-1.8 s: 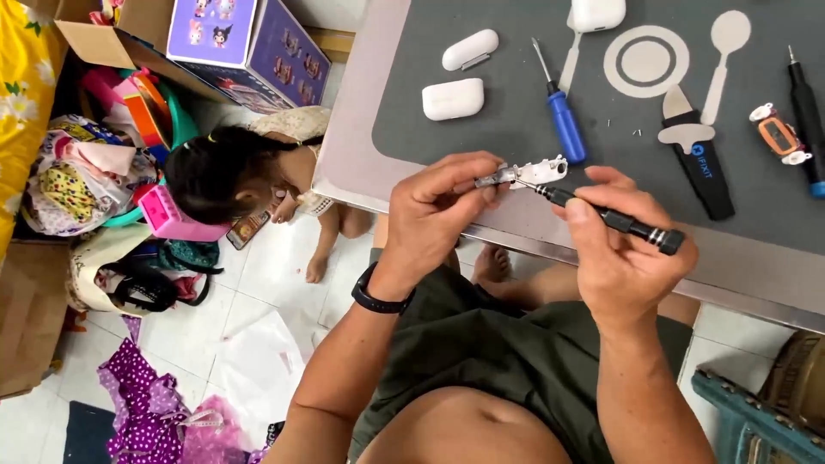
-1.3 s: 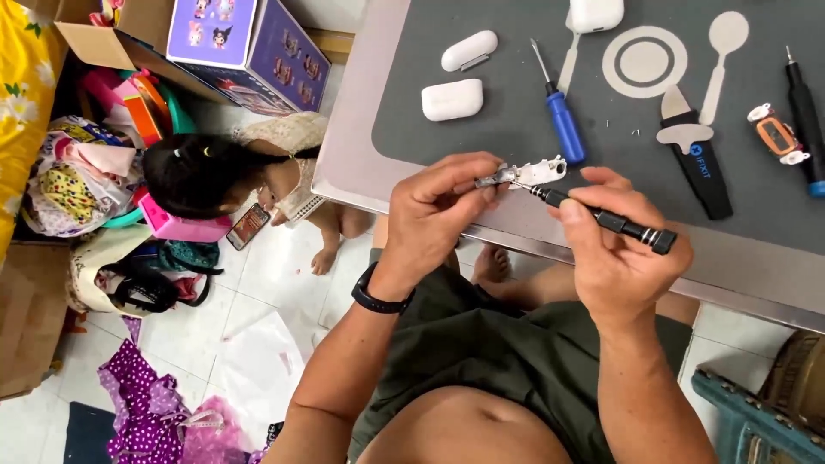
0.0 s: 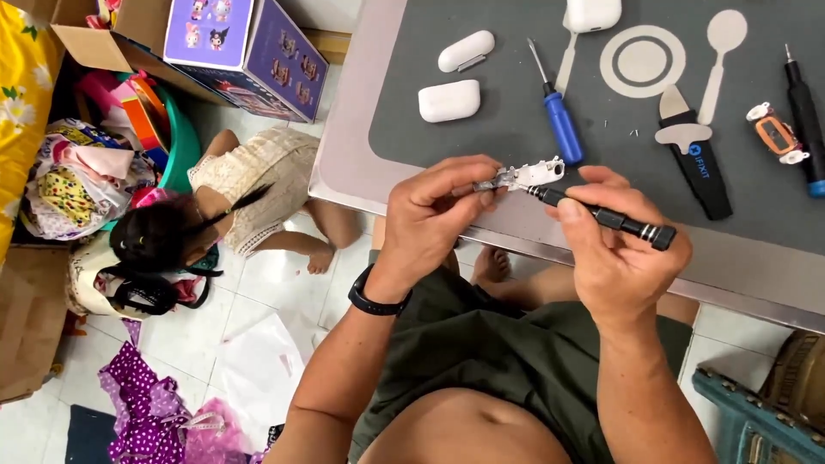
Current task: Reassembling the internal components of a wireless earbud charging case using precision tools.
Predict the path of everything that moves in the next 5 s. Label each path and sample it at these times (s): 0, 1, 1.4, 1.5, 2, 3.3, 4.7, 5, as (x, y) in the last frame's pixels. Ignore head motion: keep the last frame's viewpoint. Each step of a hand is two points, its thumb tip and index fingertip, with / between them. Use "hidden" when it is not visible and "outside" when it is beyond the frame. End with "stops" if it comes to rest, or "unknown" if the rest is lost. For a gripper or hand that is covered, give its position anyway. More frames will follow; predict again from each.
black precision screwdriver with silver rings: (597, 214) (598, 215) (602, 216) (603, 216) (604, 219) (749, 229) (766, 216) (765, 218)
white plastic inner frame of charging case: (534, 174) (534, 174) (534, 174) (534, 174) (534, 174) (534, 174) (565, 178) (581, 168)
small gray metal component: (490, 184) (490, 185) (489, 185) (489, 184) (489, 185) (467, 176) hidden hidden
left hand: (488, 204)/(494, 173) (487, 205)/(493, 174) (487, 205)/(494, 175) (487, 205)/(493, 175) (485, 204)/(492, 173) (454, 186)/(470, 168) (531, 196)/(555, 171) (542, 195)/(565, 164)
right hand: (569, 207)/(576, 196) (575, 207)/(578, 199) (576, 208)/(581, 199) (576, 209)/(579, 201) (577, 210)/(583, 199) (756, 249)/(781, 203) (758, 215)/(772, 199) (755, 222)/(770, 210)

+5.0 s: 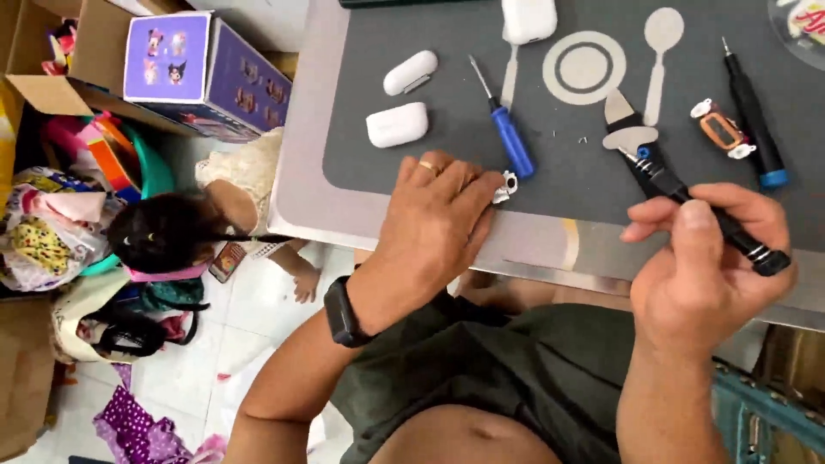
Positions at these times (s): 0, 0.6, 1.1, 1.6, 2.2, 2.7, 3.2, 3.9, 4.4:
black precision screwdriver with silver rings: (703, 209) (692, 217) (659, 239) (573, 265) (558, 266) (704, 214) (669, 186) (645, 179) (683, 170)
white plastic inner frame of charging case: (500, 188) (486, 175) (485, 194) (478, 206) (478, 203) (482, 204) (475, 206) stops
left hand: (486, 208)/(503, 176) (478, 199)/(485, 180) (476, 224)/(492, 152) (475, 227)/(484, 202) (473, 230)/(483, 203) (474, 228)/(489, 199) (473, 226)/(483, 197) stops
right hand: (694, 214)/(706, 201) (681, 224)/(696, 207) (655, 242)/(649, 229) (560, 279)/(556, 257) (547, 279)/(548, 251) (693, 219)/(717, 205) (659, 182)/(738, 153) (633, 179)/(679, 145) (691, 164)/(737, 135)

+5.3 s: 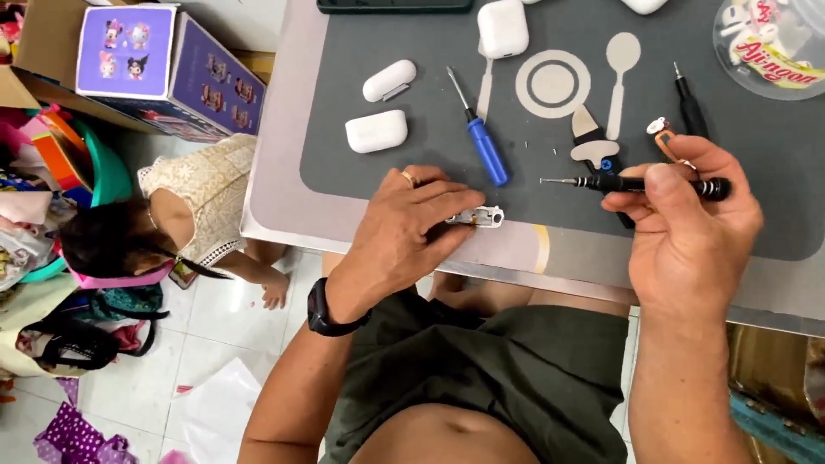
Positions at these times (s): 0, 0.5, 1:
black precision screwdriver with silver rings: (639, 184) (656, 183) (586, 201)
left hand: (467, 233)/(482, 199) (471, 247)/(487, 200) (486, 211)/(474, 179)
right hand: (662, 175)/(678, 145) (684, 175)/(703, 142) (613, 194)/(629, 165)

